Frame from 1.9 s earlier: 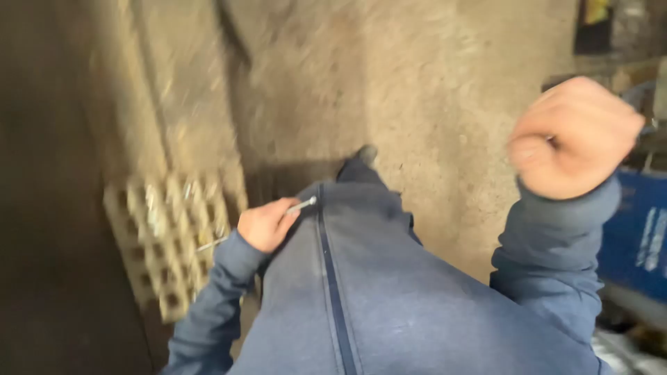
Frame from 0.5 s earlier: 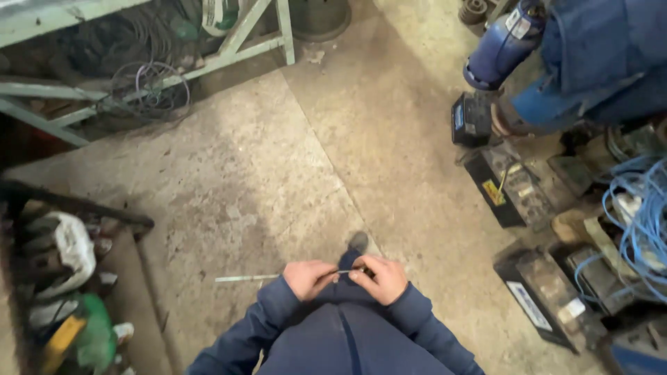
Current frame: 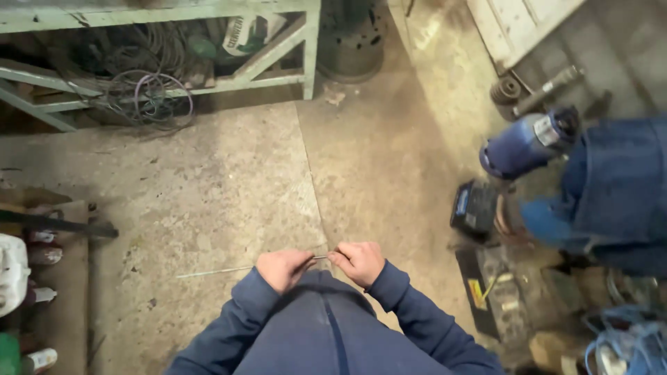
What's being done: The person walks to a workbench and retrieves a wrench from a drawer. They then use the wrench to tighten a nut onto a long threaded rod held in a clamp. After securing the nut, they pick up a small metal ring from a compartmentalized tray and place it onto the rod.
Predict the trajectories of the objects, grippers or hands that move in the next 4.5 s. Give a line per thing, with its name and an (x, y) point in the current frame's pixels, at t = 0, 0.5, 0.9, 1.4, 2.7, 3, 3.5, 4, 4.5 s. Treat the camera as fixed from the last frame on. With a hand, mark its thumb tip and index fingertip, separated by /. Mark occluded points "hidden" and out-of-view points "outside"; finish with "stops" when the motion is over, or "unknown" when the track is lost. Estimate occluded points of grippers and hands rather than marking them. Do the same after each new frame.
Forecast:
long threaded rod: (263, 268) (316, 228) (330, 200) (346, 200) (343, 194) (355, 187) (305, 187) (283, 255) outside
left hand: (315, 263)/(313, 258) (354, 221)/(354, 215) (363, 195)/(362, 192) (348, 206)/(351, 208) (365, 151)/(362, 161) (371, 146)/(370, 153) (324, 150)/(318, 159) (274, 218)/(269, 224) outside
right hand: (331, 255)/(341, 256) (368, 216)/(369, 215) (378, 183)/(381, 187) (364, 180)/(343, 180) (347, 131)/(339, 145) (370, 131)/(362, 137) (324, 139)/(320, 136) (271, 211)/(265, 204) outside

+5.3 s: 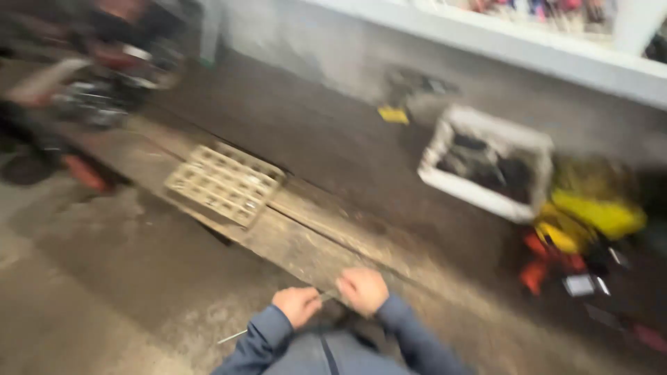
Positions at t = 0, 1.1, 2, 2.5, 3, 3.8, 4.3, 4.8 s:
long threaded rod: (279, 317) (237, 220) (236, 201) (225, 204) (240, 213) (261, 226) (270, 235) (262, 237)
metal locking pliers: hidden hidden hidden hidden hidden (298, 279) (284, 257) (285, 255)
left hand: (321, 303)/(314, 302) (250, 226)/(255, 228) (246, 200)/(253, 200) (234, 196)/(248, 202) (248, 210)/(256, 219) (271, 229)/(278, 235) (277, 234)/(287, 234) (281, 240)/(285, 239)
right hand: (339, 285)/(346, 287) (444, 10)/(473, 2) unknown

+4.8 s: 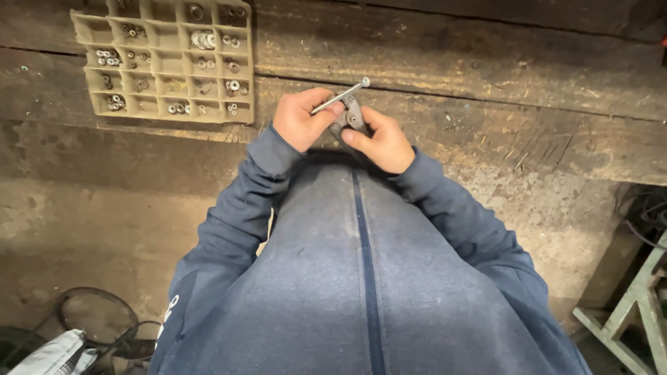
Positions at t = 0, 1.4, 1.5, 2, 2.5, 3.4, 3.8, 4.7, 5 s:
long threaded rod: (307, 116) (303, 112) (300, 111) (303, 110) (304, 109) (314, 108) (314, 106) (321, 110) (323, 111)
metal locking pliers: (351, 125) (351, 122) (351, 120) (352, 123) (354, 121) (365, 115) (360, 122) stops
left hand: (339, 111)/(339, 101) (329, 101)/(332, 93) (328, 101)/(332, 95) (330, 101)/(331, 96) (331, 98)/(332, 97) (328, 110)/(330, 88) (319, 98)/(317, 60) (325, 109)/(330, 70) (325, 109)/(333, 78)
right hand: (349, 133)/(348, 118) (363, 143)/(367, 130) (364, 143)/(367, 133) (364, 142)/(367, 133) (358, 147)/(362, 119) (386, 150)/(370, 111) (387, 161)/(367, 119) (385, 154)/(363, 116) (380, 155)/(366, 118)

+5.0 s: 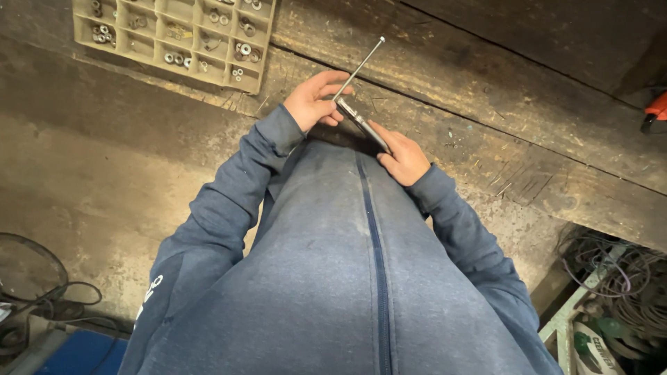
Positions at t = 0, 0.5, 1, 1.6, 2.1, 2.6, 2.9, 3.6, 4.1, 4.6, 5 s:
metal locking pliers: (365, 126) (359, 121) (356, 115) stops
left hand: (331, 105)/(344, 74) (328, 102)/(343, 72) (324, 104)/(336, 75) (324, 105)/(330, 70) (323, 106)/(328, 71) (323, 104)/(329, 70) (321, 107)/(326, 76) (323, 106)/(326, 76) (325, 105)/(327, 77) stops
right hand: (381, 159)/(371, 120) (381, 150)/(371, 113) (374, 135)/(374, 121) (375, 132)/(373, 116) (373, 135)/(374, 117) (376, 133)/(372, 112) (375, 134)/(373, 115) (381, 137)/(375, 118) (370, 135)/(370, 122) stops

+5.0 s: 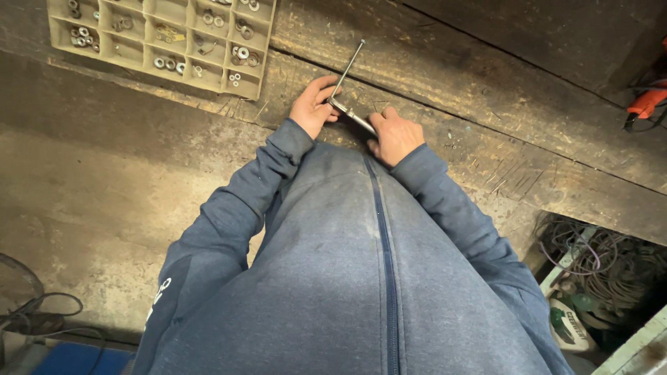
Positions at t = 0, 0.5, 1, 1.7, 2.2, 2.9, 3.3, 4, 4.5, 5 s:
long threaded rod: (328, 103) (329, 102) (329, 102) (325, 104) (327, 109) (335, 105) (395, 24) outside outside outside
metal locking pliers: (357, 119) (358, 118) (357, 119) (357, 122) (356, 127) (358, 126) (416, 65) outside outside outside
left hand: (328, 107)/(333, 78) (328, 106)/(334, 78) (329, 107)/(335, 80) (330, 112)/(333, 87) (344, 119)/(342, 102) (351, 121)/(346, 101) (411, 96)/(424, 76) outside outside outside
right hand: (374, 140)/(375, 125) (377, 140)/(375, 124) (378, 139)/(378, 130) (369, 142)/(373, 124) (364, 147)/(372, 120) (367, 140)/(375, 126) (394, 93)/(412, 73) outside unknown

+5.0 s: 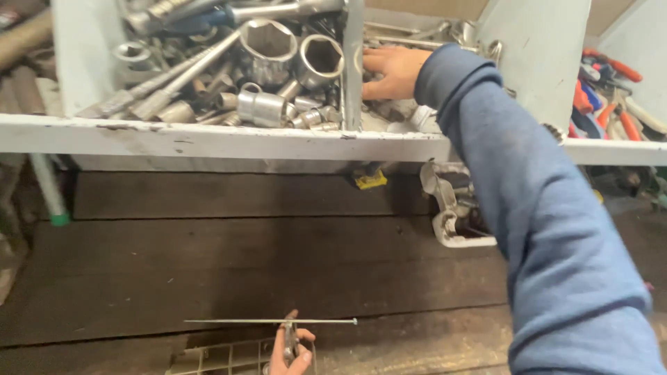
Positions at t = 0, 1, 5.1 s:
long threaded rod: (272, 321) (302, 328) hidden
metal locking pliers: (289, 345) (322, 350) hidden
left hand: (308, 353)/(291, 315) (343, 349)/(326, 322) unknown
right hand: (360, 95)/(352, 65) (356, 109)/(344, 49) (493, 68)/(515, 45)

